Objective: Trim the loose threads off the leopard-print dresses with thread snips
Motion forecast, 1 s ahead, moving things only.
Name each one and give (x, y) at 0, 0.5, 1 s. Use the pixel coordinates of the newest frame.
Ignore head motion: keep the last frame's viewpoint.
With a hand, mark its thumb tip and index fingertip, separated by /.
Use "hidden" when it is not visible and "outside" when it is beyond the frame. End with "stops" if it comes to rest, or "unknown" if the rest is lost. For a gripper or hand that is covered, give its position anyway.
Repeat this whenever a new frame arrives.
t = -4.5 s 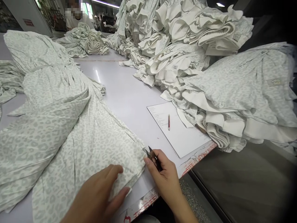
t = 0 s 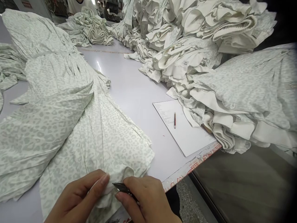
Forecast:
black thread snips: (124, 190) (126, 188) (177, 161)
right hand: (117, 196)/(123, 198) (119, 194)/(125, 196) (171, 159)/(171, 166)

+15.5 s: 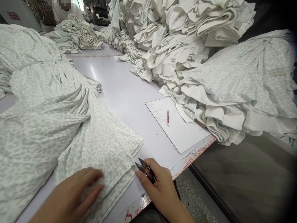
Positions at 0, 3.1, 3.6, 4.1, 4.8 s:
black thread snips: (146, 170) hidden (126, 174) (109, 188) (108, 187)
left hand: (111, 184)/(111, 174) (94, 193)/(103, 183) (93, 182)/(94, 185) (95, 173)/(83, 196) (97, 168)/(85, 190)

